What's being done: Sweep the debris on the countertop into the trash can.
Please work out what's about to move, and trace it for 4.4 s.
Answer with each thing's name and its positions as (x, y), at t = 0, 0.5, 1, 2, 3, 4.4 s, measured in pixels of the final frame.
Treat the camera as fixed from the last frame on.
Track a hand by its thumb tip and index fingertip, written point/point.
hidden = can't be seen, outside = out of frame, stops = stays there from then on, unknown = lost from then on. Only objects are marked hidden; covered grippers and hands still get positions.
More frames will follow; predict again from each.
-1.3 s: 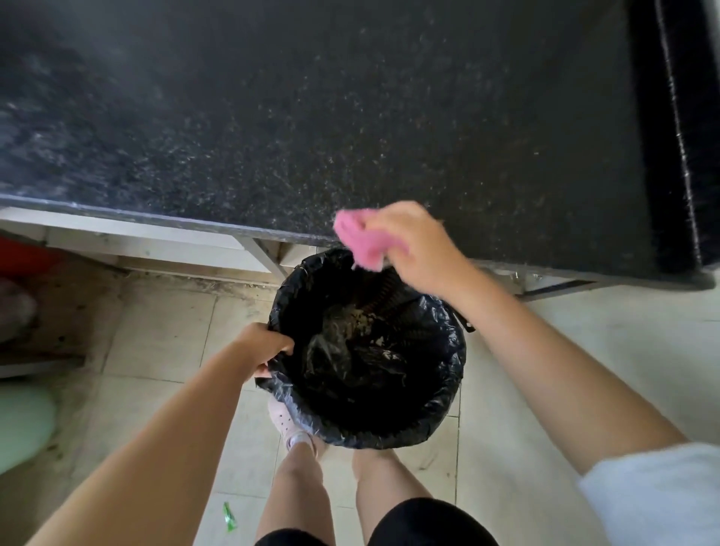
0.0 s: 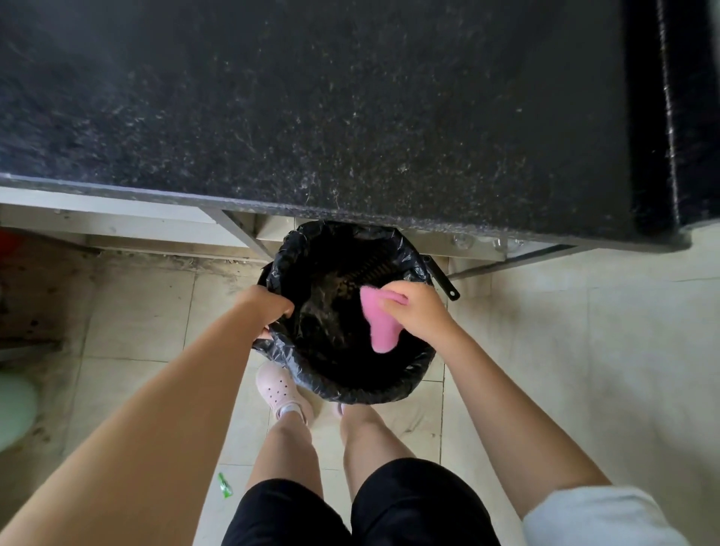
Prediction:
pink rag: (381, 316) (495, 242) (517, 155) (396, 81) (283, 116) (430, 491)
trash can with black liner: (348, 312) (369, 309) (388, 309) (350, 311) (285, 322) (425, 449)
left hand: (282, 316)/(276, 310) (300, 304)/(296, 302) (315, 306)/(312, 302) (269, 325)/(264, 322) (205, 334)/(203, 326) (390, 419)/(388, 409)
right hand: (394, 301)/(387, 311) (525, 213)/(502, 209) (478, 188)/(508, 142) (401, 99)/(392, 77) (303, 150)/(280, 129) (435, 492)/(440, 511)

